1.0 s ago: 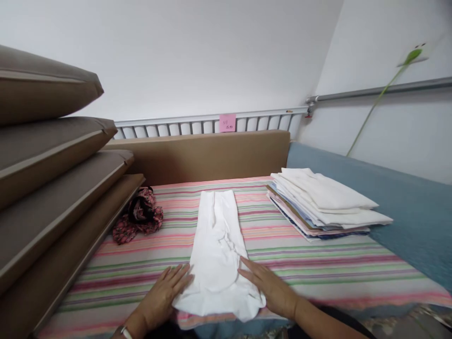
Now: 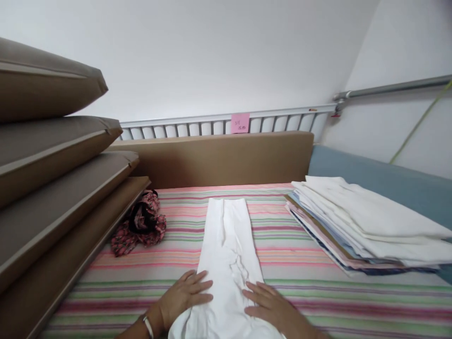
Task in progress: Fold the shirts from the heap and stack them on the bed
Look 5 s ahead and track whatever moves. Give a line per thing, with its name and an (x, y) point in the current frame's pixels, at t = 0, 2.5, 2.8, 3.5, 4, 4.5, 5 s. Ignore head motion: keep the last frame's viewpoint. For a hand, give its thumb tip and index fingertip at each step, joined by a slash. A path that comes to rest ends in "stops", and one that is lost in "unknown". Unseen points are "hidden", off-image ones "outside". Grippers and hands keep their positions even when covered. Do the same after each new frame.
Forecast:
white collared blouse with ties: (227, 268) (236, 277) (236, 280) (235, 280) (235, 282) (237, 290) (215, 311)
left hand: (199, 316)/(213, 299) (204, 283)/(207, 292) (204, 290)/(208, 297) (203, 294)/(205, 299) (192, 304)/(191, 306) outside (184, 320)/(182, 318)
right hand: (262, 334)/(245, 313) (267, 260)/(265, 269) (277, 293)/(277, 304) (280, 304)/(285, 314) (280, 304)/(285, 311) (278, 326)/(289, 337) outside

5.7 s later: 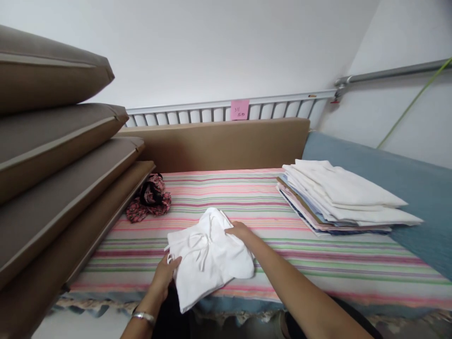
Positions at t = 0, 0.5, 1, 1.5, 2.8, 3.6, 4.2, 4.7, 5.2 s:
white collared blouse with ties: (208, 256) (232, 244) (229, 254) (232, 255) (240, 251) (232, 256) (241, 252) stops
left hand: (183, 256)/(179, 253) (204, 232)/(201, 225) (200, 239)/(195, 225) (218, 252)/(215, 236) (236, 206)/(229, 209) (222, 219)/(219, 215) (231, 217)/(235, 219) (235, 215)/(236, 213) (224, 223)/(224, 217)
right hand: (226, 232)/(228, 230) (261, 232)/(257, 229) (260, 245)/(258, 245) (253, 229)/(256, 225) (251, 227)/(249, 213) (246, 226)/(240, 220) (252, 222)/(246, 218) (250, 228)/(244, 219) (246, 227)/(241, 221)

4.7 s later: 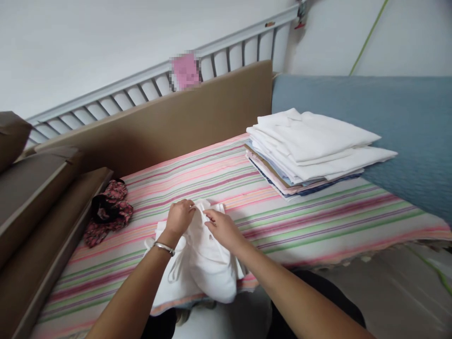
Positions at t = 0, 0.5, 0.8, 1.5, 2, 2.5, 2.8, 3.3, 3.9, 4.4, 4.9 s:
left hand: (193, 209)/(195, 206) (177, 224)/(177, 217) (175, 227)/(177, 214) (174, 230)/(176, 219) (172, 231)/(175, 220) (173, 229)/(177, 217) (174, 225)/(180, 217) (168, 264)/(164, 252) (181, 250)/(181, 251) (184, 246)/(186, 246) (185, 238)/(186, 239)
right hand: (207, 222)/(201, 212) (205, 220)/(201, 213) (206, 221)/(202, 214) (192, 220)/(193, 220) (195, 219)/(198, 213) (206, 207)/(201, 206) (208, 237)/(209, 230) (192, 256)/(187, 257) (198, 234)/(195, 228) (194, 223)/(194, 225) (199, 229)/(194, 225)

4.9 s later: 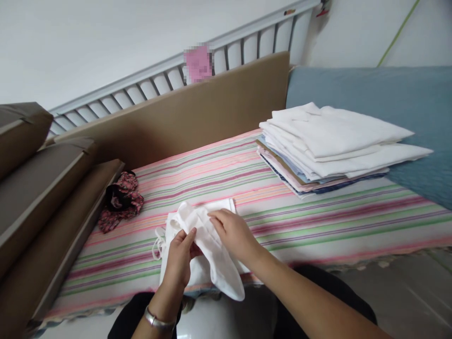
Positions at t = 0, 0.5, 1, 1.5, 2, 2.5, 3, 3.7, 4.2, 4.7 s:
left hand: (196, 228)/(197, 229) (193, 218)/(193, 219) (200, 205)/(198, 206) (200, 216)/(196, 221) (207, 212)/(210, 203) (216, 221)/(219, 212) (203, 214)/(203, 207) (201, 247)/(199, 229) (142, 306)/(145, 292) (131, 309)/(142, 299)
right hand: (211, 220)/(205, 216) (219, 232)/(214, 214) (219, 219)/(225, 218) (227, 215)/(223, 215) (236, 216)/(230, 213) (217, 210)/(212, 203) (227, 213)/(217, 212) (236, 213)/(233, 206) (227, 218)/(233, 226) unknown

